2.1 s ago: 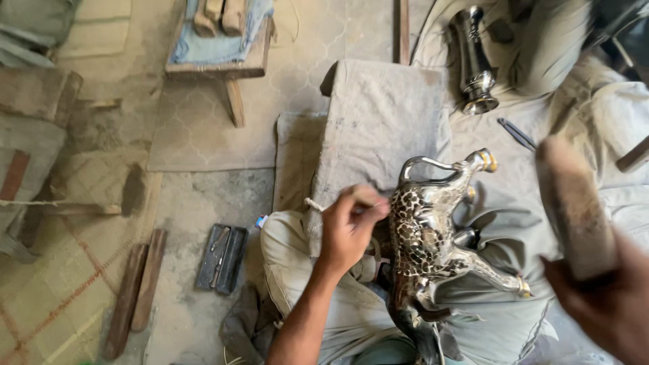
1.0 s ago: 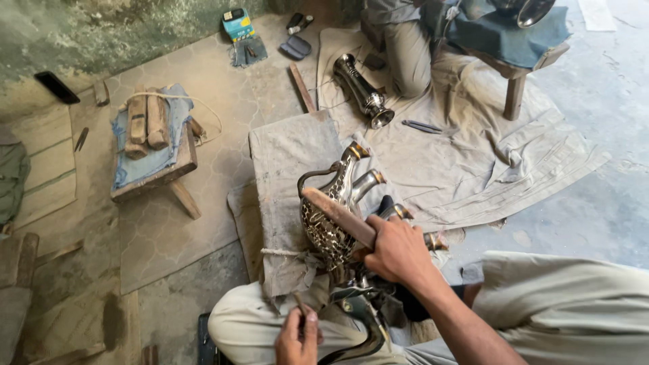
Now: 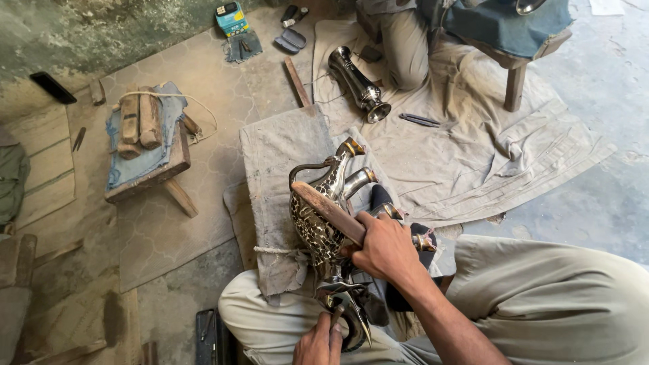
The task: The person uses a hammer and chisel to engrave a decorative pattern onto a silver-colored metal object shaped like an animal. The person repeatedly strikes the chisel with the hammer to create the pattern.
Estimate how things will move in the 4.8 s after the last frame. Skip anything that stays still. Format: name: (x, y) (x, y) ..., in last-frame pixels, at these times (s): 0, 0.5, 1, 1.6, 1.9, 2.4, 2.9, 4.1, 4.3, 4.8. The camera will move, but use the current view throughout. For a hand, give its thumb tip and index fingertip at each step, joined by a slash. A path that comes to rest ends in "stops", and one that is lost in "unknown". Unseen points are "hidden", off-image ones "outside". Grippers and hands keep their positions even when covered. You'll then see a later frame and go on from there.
engraved silver elephant figurine: (324, 229) (321, 223) (328, 230) (369, 267) (360, 270) (360, 270) (365, 271) stops
wooden mallet stick: (340, 220) (338, 212) (349, 219) (417, 274) (461, 233) (486, 171) (459, 188) (446, 151) (449, 154) (442, 149)
small chisel: (334, 320) (339, 318) (347, 333) (358, 358) (318, 325) (307, 224) (359, 210) (353, 214) stops
left hand: (336, 325)/(332, 317) (339, 326)/(335, 316) (346, 331)/(341, 316) outside/(349, 364) (323, 342)/(314, 328) (322, 230)/(311, 218) (365, 224)/(361, 203) (362, 226)/(353, 214) (361, 227)/(352, 216) (361, 230)/(359, 216)
right hand: (343, 252)/(359, 224) (341, 245)/(358, 221) (348, 248)/(358, 222) (404, 301)/(410, 279) (444, 258)/(445, 242) (477, 214)/(491, 199) (504, 201)/(470, 167) (476, 196)/(450, 152) (472, 197)/(460, 155) (475, 192)/(450, 147)

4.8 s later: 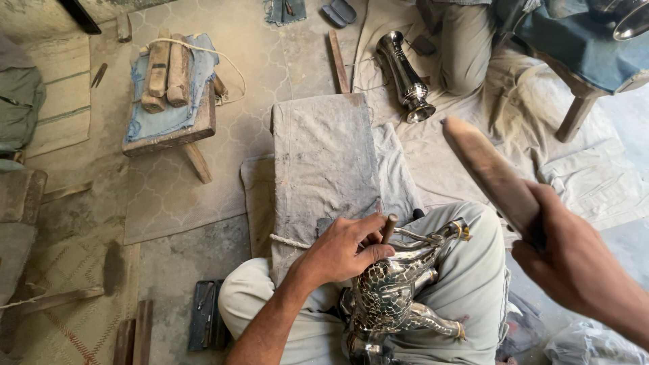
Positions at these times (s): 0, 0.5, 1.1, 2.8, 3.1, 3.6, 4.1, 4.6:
wooden mallet stick: (502, 186) (485, 201) (518, 215) (498, 178) (475, 173) (479, 161) (488, 153) (480, 194)
left hand: (392, 252)/(392, 234) (396, 248)/(395, 226) (398, 242)/(391, 227) (391, 242)/(387, 223) (392, 241)/(386, 222) (393, 246)/(385, 229) (394, 246)/(389, 228) (394, 247)/(390, 230)
right hand: (529, 242)/(513, 185) (525, 230)/(495, 193) (530, 232)/(507, 188) (529, 213)/(510, 172) (510, 194)/(485, 153) (505, 192)/(482, 149) (510, 202)/(477, 163) (513, 208)/(486, 169)

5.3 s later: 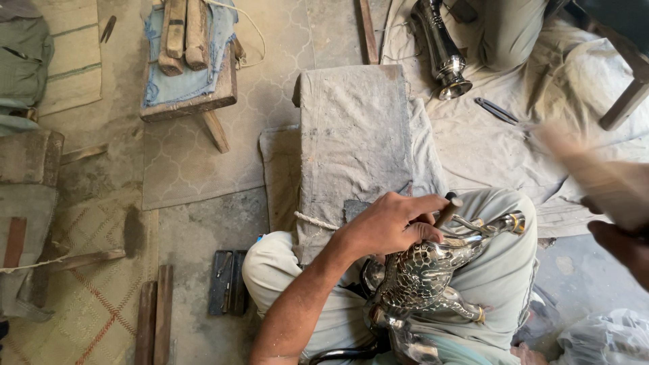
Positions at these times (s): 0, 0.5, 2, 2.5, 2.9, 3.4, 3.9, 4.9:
wooden mallet stick: (600, 182) (539, 179) (497, 182) (513, 151) (515, 188) (529, 174) (433, 152) (438, 169)
small chisel: (444, 216) (407, 215) (408, 220) (412, 219) (417, 217) (411, 211) (383, 229) (391, 231)
left hand: (443, 236)/(449, 212) (419, 234)/(410, 220) (418, 236)/(408, 225) (421, 239)/(416, 222) (424, 237)/(420, 216) (420, 224)/(412, 214) (402, 234)/(389, 235) (405, 235)/(394, 240)
right hand: (591, 225)/(593, 182) (588, 196)/(564, 153) (535, 177)/(504, 150) (548, 183)/(508, 157) (566, 199)/(531, 166) (578, 173)/(539, 147) (485, 146)/(441, 126) (469, 155)/(451, 141)

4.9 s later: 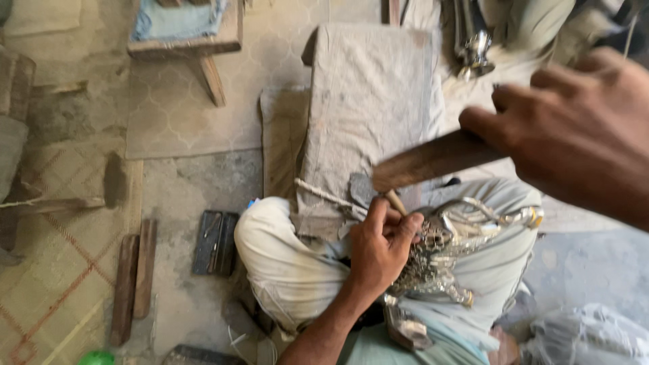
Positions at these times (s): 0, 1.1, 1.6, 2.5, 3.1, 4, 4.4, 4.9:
wooden mallet stick: (467, 149) (475, 157) (470, 149) (511, 124) (494, 162) (439, 159) (440, 169) (456, 167)
small chisel: (402, 210) (403, 209) (404, 208) (411, 200) (401, 198) (397, 223) (399, 223) (403, 225)
left hand: (416, 216)/(402, 219) (418, 217)/(405, 218) (419, 218)/(406, 217) (424, 215)/(415, 204) (413, 208)/(403, 207) (417, 230)/(402, 234) (419, 229)/(404, 233) (423, 232)/(408, 233)
right hand: (505, 137)/(486, 120) (515, 150)/(490, 130) (524, 143)/(501, 127) (555, 161)/(525, 114) (537, 153)/(524, 145) (500, 161)/(469, 142) (504, 172)/(477, 148) (517, 167)/(481, 144)

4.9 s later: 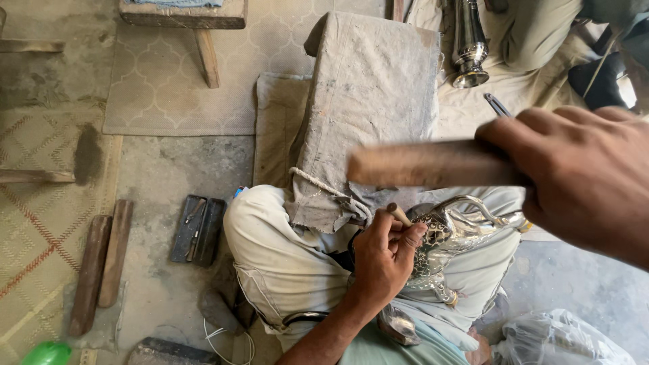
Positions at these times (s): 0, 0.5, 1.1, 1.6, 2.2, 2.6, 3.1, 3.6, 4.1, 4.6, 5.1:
wooden mallet stick: (461, 164) (482, 178) (483, 183) (491, 186) (495, 104) (456, 143) (452, 154) (506, 167) (568, 164) (556, 250) (579, 230)
small chisel: (404, 219) (406, 221) (407, 218) (409, 221) (410, 200) (402, 204) (401, 210) (403, 198) (426, 210) (448, 236) (425, 210)
left hand: (424, 227)/(408, 228) (424, 228)/(409, 226) (425, 227)/(410, 223) (420, 219)/(407, 219) (426, 217)/(412, 208) (420, 214)/(405, 213) (420, 216)/(403, 219) (417, 212)/(407, 200) (433, 233)/(431, 207) (441, 240)/(460, 226) (430, 229)/(431, 207)
right hand: (521, 168)/(488, 143) (525, 175)/(495, 150) (541, 186)/(504, 152) (558, 184)/(510, 154) (541, 146)/(516, 100) (501, 135)/(470, 113) (486, 137)/(455, 122) (559, 195)/(540, 152) (602, 210)/(581, 169) (588, 265)/(591, 237) (600, 259)/(607, 232)

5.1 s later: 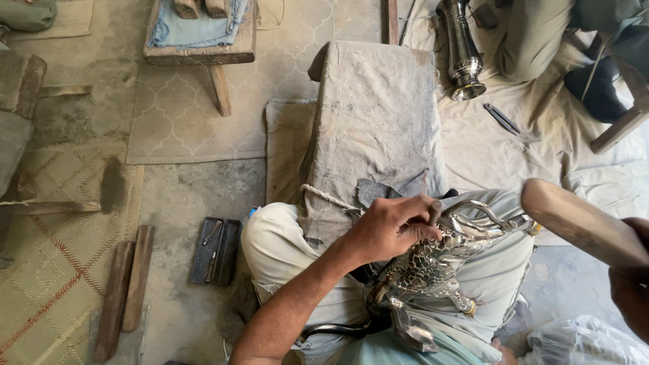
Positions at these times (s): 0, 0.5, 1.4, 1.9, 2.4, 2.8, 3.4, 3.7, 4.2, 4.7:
wooden mallet stick: (590, 229) (605, 191) (555, 208) (565, 210) (555, 221) (545, 215) (548, 205) (558, 195) (597, 177) (562, 205)
left hand: (440, 235)/(438, 214) (444, 242)/(443, 218) (441, 242)/(443, 222) (439, 242)/(444, 223) (440, 239)/(449, 221) (443, 235)/(440, 216) (444, 234)/(448, 212) (447, 237)/(452, 212) (444, 235)/(445, 215) (444, 235)/(449, 217)
right hand: (615, 257)/(618, 229) (581, 240)/(578, 198) (581, 240)/(570, 194) (587, 246)/(573, 201) (597, 251)/(580, 201) (592, 239)/(568, 199) (603, 228)/(572, 185) (587, 232)/(580, 197) (572, 238)/(570, 199) (577, 237)/(580, 198)

